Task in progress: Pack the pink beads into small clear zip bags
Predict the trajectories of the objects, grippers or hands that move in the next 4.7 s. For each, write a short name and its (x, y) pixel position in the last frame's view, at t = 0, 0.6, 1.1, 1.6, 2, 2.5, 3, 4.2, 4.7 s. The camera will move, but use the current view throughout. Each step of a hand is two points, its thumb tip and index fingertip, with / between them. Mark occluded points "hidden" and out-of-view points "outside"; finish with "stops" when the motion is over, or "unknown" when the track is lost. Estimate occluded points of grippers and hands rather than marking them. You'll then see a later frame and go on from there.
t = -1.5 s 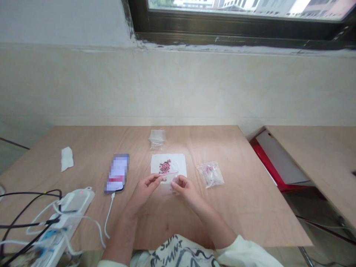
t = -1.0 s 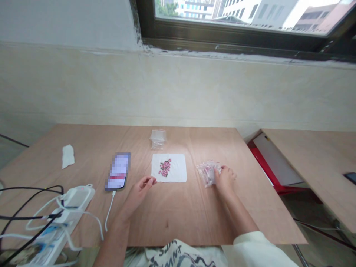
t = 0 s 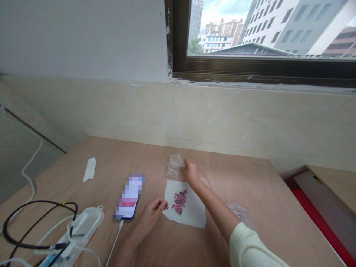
small clear zip bag: (177, 164) (184, 209) (185, 230) (173, 250) (168, 240) (169, 220) (163, 221) (172, 208) (171, 209)
left hand: (166, 202)/(168, 208) (174, 211)/(176, 209) (175, 235)/(174, 237) (173, 243)/(171, 252) (165, 235)/(172, 215) (174, 231)/(175, 209) (168, 230)/(170, 209) (175, 217)/(176, 199) (175, 217)/(176, 200)
right hand: (187, 168)/(183, 161) (197, 209)/(195, 203) (197, 226)/(202, 216) (175, 238)/(177, 252) (174, 243)/(174, 252) (180, 212)/(181, 221) (182, 215)/(182, 211) (182, 205)/(180, 205) (187, 205)/(185, 206)

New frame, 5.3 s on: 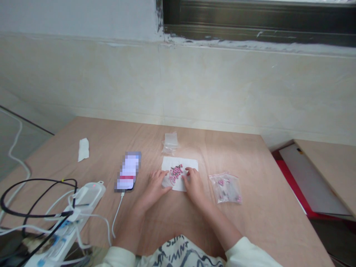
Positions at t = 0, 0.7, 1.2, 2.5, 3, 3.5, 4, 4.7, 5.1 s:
left hand: (170, 187)/(171, 173) (170, 186)/(170, 172) (166, 186)/(159, 168) (158, 177)/(157, 176) (155, 181)/(155, 179) (156, 180)/(156, 178) (157, 179)/(157, 177) stops
right hand: (185, 175)/(185, 170) (181, 173)/(179, 173) (175, 180)/(173, 181) (183, 175)/(182, 175) (182, 174)/(182, 172) (183, 177)/(181, 178) (179, 174)/(178, 172) (175, 176)/(173, 176) (179, 174)/(177, 175)

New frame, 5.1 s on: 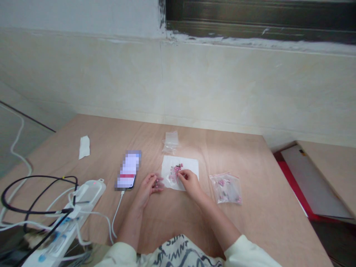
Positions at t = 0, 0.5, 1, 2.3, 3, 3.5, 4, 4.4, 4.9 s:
small clear zip bag: (164, 177) (163, 178) (163, 181) (163, 176) (163, 184) (164, 176) (164, 173) (169, 177) (171, 181)
right hand: (179, 173)/(177, 174) (186, 173)/(184, 171) (180, 176)/(178, 175) (180, 174)/(179, 174) (170, 182)/(166, 181) (182, 154)/(181, 152) (181, 150)/(180, 150) (176, 171)/(176, 171) (177, 180)/(176, 183)

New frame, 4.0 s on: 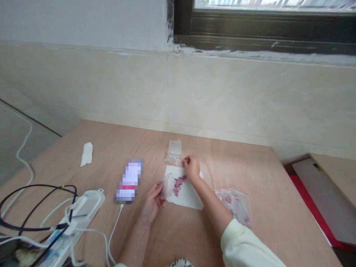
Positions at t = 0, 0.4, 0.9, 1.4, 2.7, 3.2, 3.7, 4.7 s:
small clear zip bag: (166, 187) (172, 193) (174, 200) (174, 192) (172, 190) (174, 195) (173, 203) (180, 218)
left hand: (164, 186)/(165, 184) (167, 192)/(166, 187) (164, 198)/(165, 193) (163, 192)/(164, 188) (161, 193)/(161, 190) (160, 205)/(159, 202) (165, 210)/(162, 206) (175, 206)/(177, 206)
right hand: (185, 160)/(184, 161) (180, 187)/(180, 186) (181, 197)/(180, 200) (189, 183)/(185, 184) (192, 186)/(189, 181) (189, 190)/(187, 190) (185, 197)/(183, 194) (186, 203)/(187, 208)

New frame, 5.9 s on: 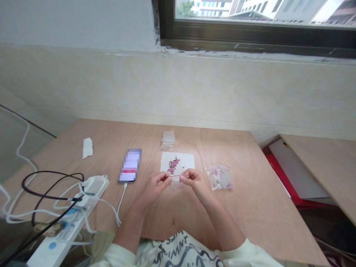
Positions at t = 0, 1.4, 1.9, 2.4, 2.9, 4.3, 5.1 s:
small clear zip bag: (176, 184) (224, 176) stops
small clear zip bag: (169, 137) (167, 135) (167, 140) (172, 162) (162, 182) (166, 186) (162, 175)
left hand: (172, 178)/(172, 183) (163, 171)/(164, 177) (162, 168)/(164, 174) (166, 170)/(168, 168) (169, 188)/(166, 192) (159, 188)/(169, 171) (167, 183)/(165, 168)
right hand: (181, 177)/(184, 180) (171, 143)/(168, 139) (175, 143)/(171, 143) (185, 163)/(184, 164) (174, 183)/(176, 184) (174, 189)/(175, 193) (185, 168)/(184, 166)

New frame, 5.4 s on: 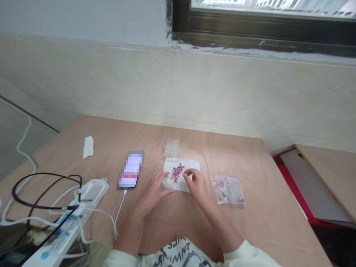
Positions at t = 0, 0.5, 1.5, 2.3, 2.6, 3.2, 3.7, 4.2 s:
left hand: (173, 189)/(171, 173) (172, 183)/(170, 169) stops
right hand: (184, 174)/(183, 174) (185, 167)/(183, 166) (182, 170)/(181, 170) (184, 168)/(181, 168) (177, 171)/(176, 170) (187, 177)/(184, 178) (181, 168)/(181, 169) (181, 169)/(180, 170)

